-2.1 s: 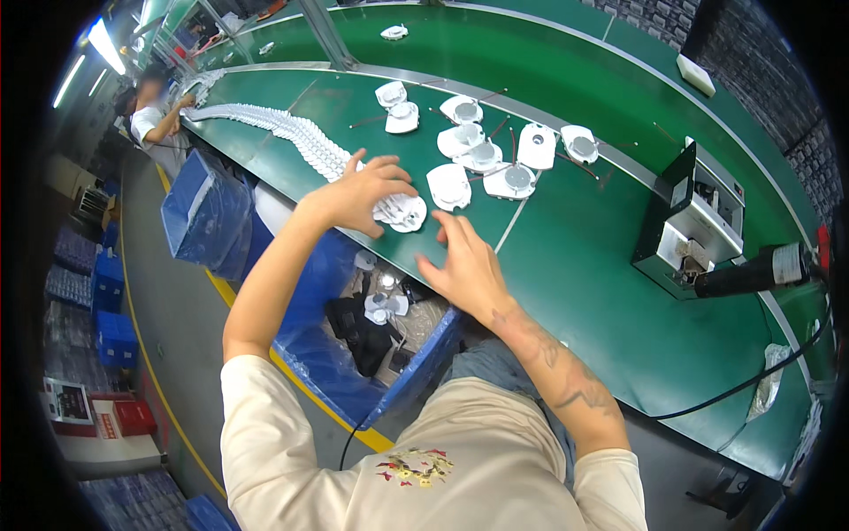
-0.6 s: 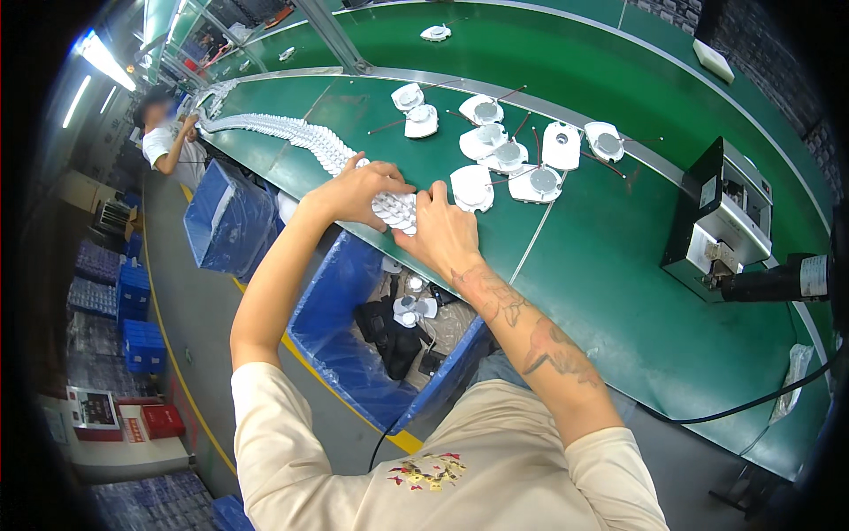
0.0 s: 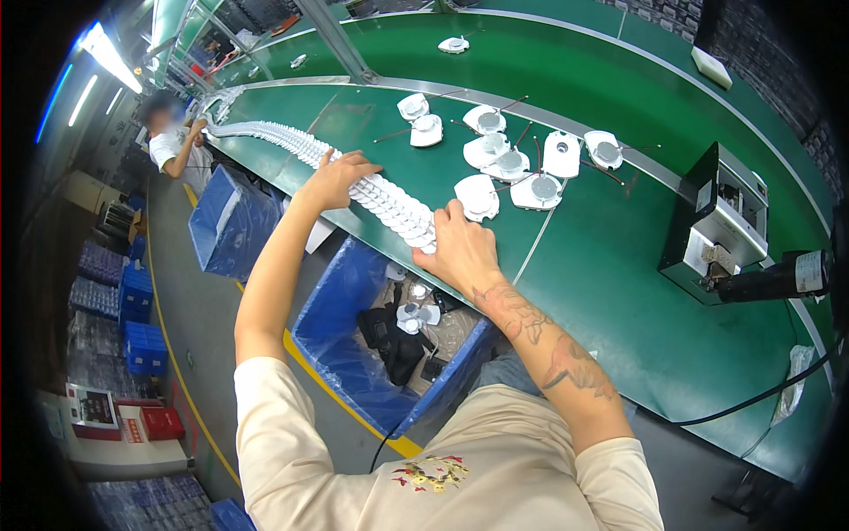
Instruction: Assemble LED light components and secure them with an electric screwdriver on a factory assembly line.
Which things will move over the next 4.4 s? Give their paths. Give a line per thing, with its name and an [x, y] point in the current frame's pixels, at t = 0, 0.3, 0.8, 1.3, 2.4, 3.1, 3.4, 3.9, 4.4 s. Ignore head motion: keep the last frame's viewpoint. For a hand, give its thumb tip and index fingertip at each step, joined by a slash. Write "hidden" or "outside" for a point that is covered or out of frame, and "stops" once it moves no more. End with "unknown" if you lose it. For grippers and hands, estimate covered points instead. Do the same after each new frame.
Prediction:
short row of overlapping white LED boards: [389, 206] [386, 207] [389, 206] [453, 247] [559, 309] [697, 361] [710, 365] stops
long row of overlapping white LED boards: [285, 137] [285, 137] [285, 137] [285, 137] [285, 137] [285, 137] [285, 137] [286, 155] [298, 149]
left hand: [341, 195]/[377, 171] [324, 179]/[353, 156] [323, 176]/[353, 151] [327, 180]/[363, 150] [509, 317]/[555, 266] [588, 333]/[628, 305] [366, 235]/[361, 199] [303, 160]/[290, 163] [287, 149]/[274, 158]
right hand: [421, 252]/[445, 225] [420, 250]/[444, 227] [423, 253]/[447, 229] [509, 298]/[532, 264] [604, 356]/[628, 290] [738, 411]/[767, 366] [708, 458]/[733, 435] [365, 233]/[386, 177] [329, 186]/[340, 148]

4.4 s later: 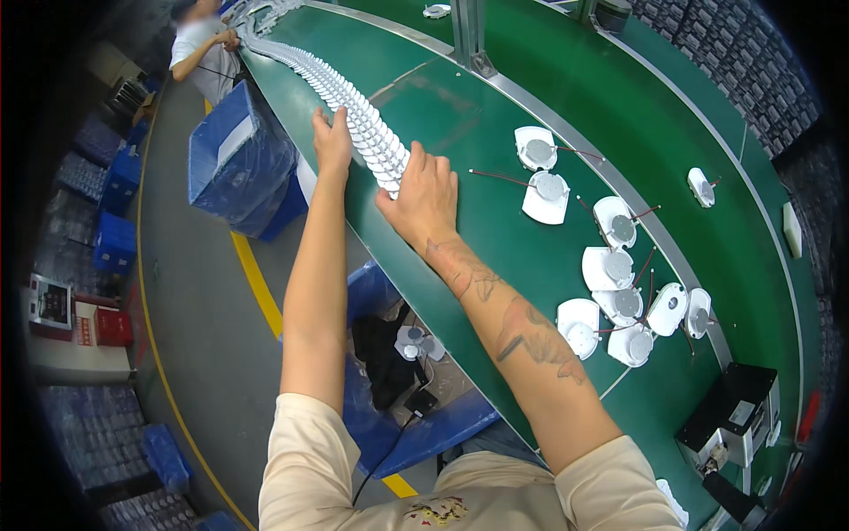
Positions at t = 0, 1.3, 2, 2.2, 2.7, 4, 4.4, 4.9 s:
long row of overlapping white LED boards: [369, 135] [408, 189] [451, 245] [468, 272] [574, 413] [646, 484] [653, 480] [645, 472]
left hand: [341, 107]/[318, 108] [356, 104]/[309, 79] [468, 319]/[517, 303] [469, 344]/[523, 330] [575, 435]/[625, 425] [635, 493]/[678, 483] [624, 476]/[669, 463] [604, 458]/[653, 442]
right hand: [388, 189]/[419, 144] [455, 286]/[493, 235] outside outside outside outside/[682, 512] outside/[692, 519] outside/[695, 530]

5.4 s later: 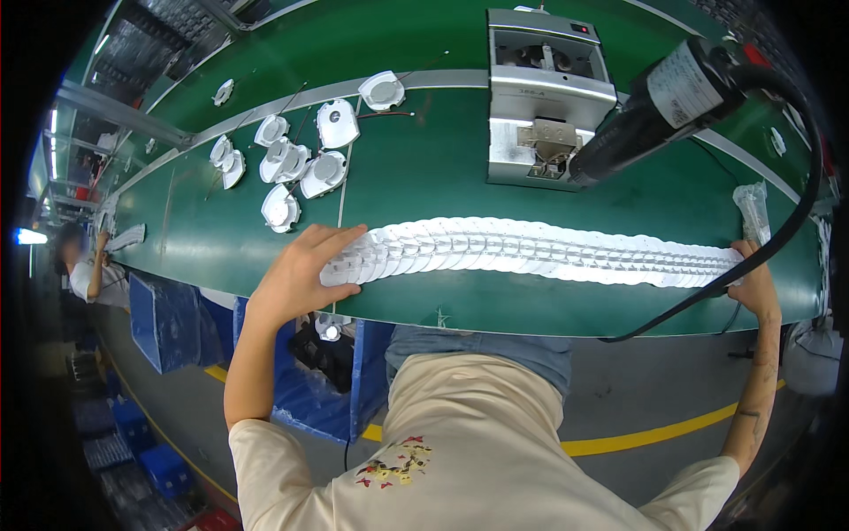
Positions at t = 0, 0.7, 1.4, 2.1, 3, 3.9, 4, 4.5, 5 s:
short row of overlapping white LED boards: [657, 262] [701, 267] [702, 255] [680, 260] stops
long row of overlapping white LED boards: [451, 246] [540, 237] [570, 223] [518, 228] [518, 228] [543, 230] [549, 230] [530, 217] [530, 217]
white lamp housing with wire: [423, 15] [423, 15] [423, 15] [600, 31] [697, 173] stops
white lamp housing with wire: [223, 92] [223, 92] [223, 92] [223, 92] [254, 61] [412, 243] [427, 243] [460, 256] [466, 254]
black electric screwdriver: [653, 113] [653, 113] [653, 113] [653, 113] [653, 113] [653, 113] [653, 113] [653, 113] [721, 175]
left hand: [348, 289]/[361, 230] [466, 263]/[489, 187] [487, 262]/[539, 204] [296, 85]/[287, 58] [245, 84]/[238, 45] [405, 271]/[421, 231] [420, 270]/[434, 239] [448, 280]/[467, 266] [453, 277]/[471, 266]
right hand: [736, 285]/[737, 247] [681, 310]/[695, 237] [630, 247]/[649, 181] [593, 40]/[597, 28] [789, 327]/[809, 287] [488, 275]/[475, 223] [489, 276]/[475, 223] [521, 306]/[526, 231] [623, 173]/[691, 85]

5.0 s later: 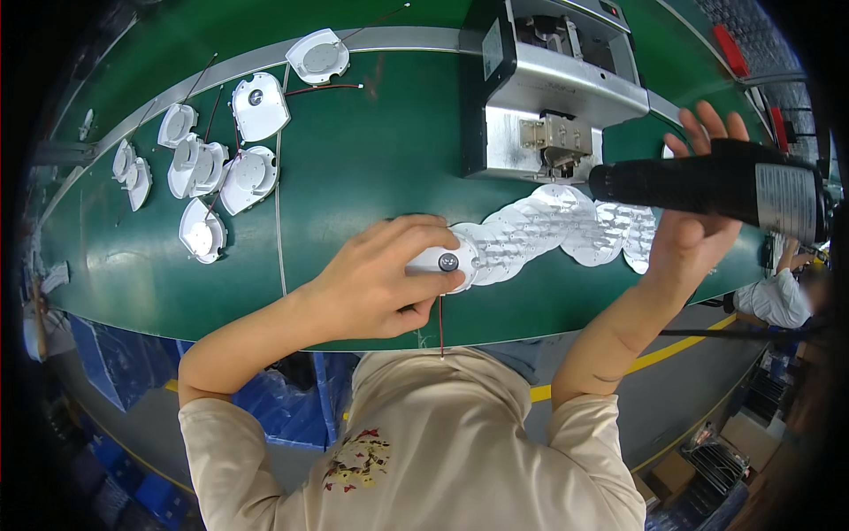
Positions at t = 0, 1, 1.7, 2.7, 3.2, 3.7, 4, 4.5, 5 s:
black electric screwdriver: [716, 186] [715, 148] [554, 284] [722, 124] [593, 337] [497, 364] [473, 394] [491, 328] [439, 331]
left hand: [431, 292]/[454, 281] [442, 290]/[449, 280] [444, 293]/[458, 281] [437, 294]/[453, 278] [449, 292]/[456, 278] stops
right hand: [682, 240]/[732, 119] [665, 116]/[698, 43] [501, 265]/[577, 179] [731, 117]/[717, 38] [627, 385]/[683, 263] [543, 375]/[598, 257] [481, 373]/[551, 317] [566, 334]/[657, 209] [528, 309]/[581, 164]

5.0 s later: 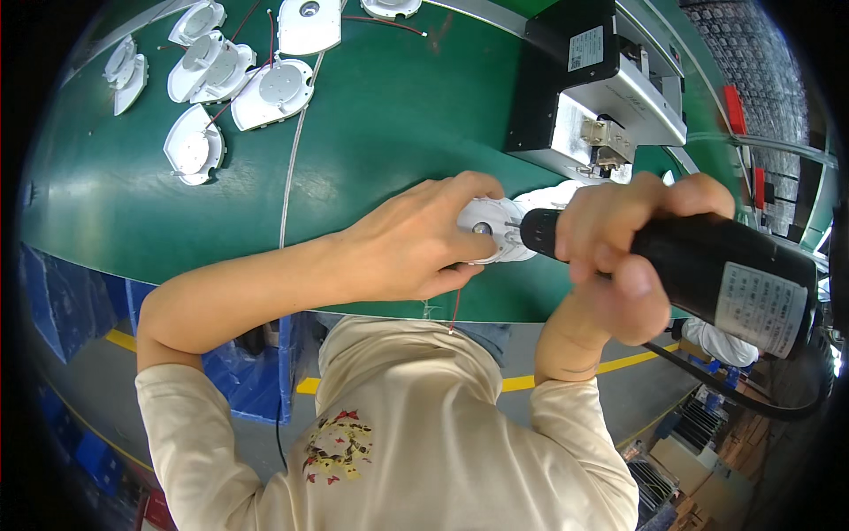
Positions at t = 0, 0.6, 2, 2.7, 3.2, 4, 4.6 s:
white lamp housing with wire: [483, 231] outside [720, 94] stops
white lamp housing with wire: hidden hidden [227, 17] [529, 244] [524, 237] [521, 229] [513, 228]
black electric screwdriver: [677, 263] [728, 312] [727, 295] [725, 303] [725, 293] [745, 175] [694, 254]
left hand: [471, 270]/[481, 253] outside [210, 65]/outside [466, 265]/[493, 256] [472, 265]/[496, 254] [474, 261]/[498, 252] [490, 260]/[496, 252]
right hand: [635, 276]/[693, 175] [704, 315]/[739, 264] [715, 287]/[740, 246] [708, 307]/[741, 247] [724, 309]/[757, 237] [739, 164]/[753, 115] [660, 261]/[708, 179]

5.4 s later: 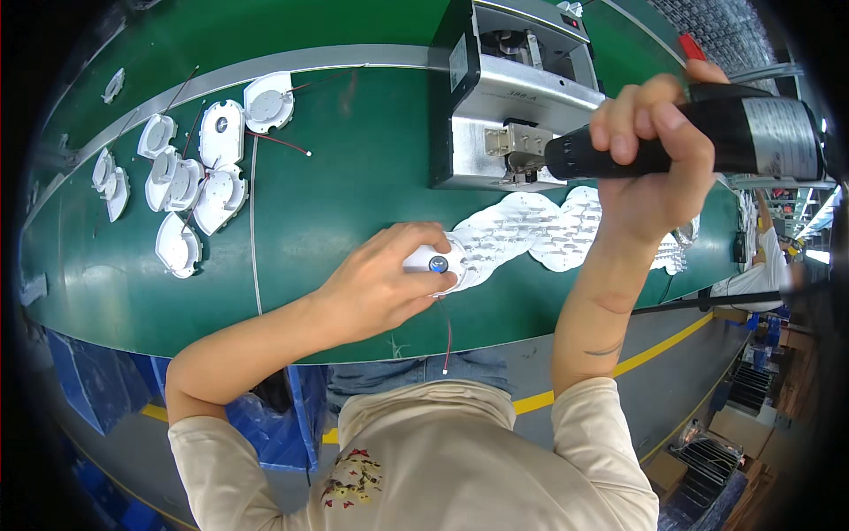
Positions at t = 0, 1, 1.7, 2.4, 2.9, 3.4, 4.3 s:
white lamp housing with wire: [435, 264] [445, 265] [357, 173] [412, 21] [412, 21] [412, 21] hidden
white lamp housing with wire: [114, 84] [114, 84] [114, 84] [163, 54] [165, 82] [396, 269] [451, 269]
black electric screwdriver: [690, 141] [596, 321] [680, 281] [692, 299] [696, 299] [694, 299] [687, 285]
left hand: [427, 295]/[448, 280] [443, 293]/[445, 283] [351, 206]/[352, 166] [179, 55]/[164, 43] [172, 107]/[176, 26] [383, 296]/[396, 254] [434, 301]/[453, 287]
right hand: [674, 119]/[687, 51] [511, 325]/[581, 260] [659, 311]/[712, 224] [631, 326]/[684, 270] [632, 321]/[690, 268] [640, 318]/[685, 249] [651, 309]/[702, 232]

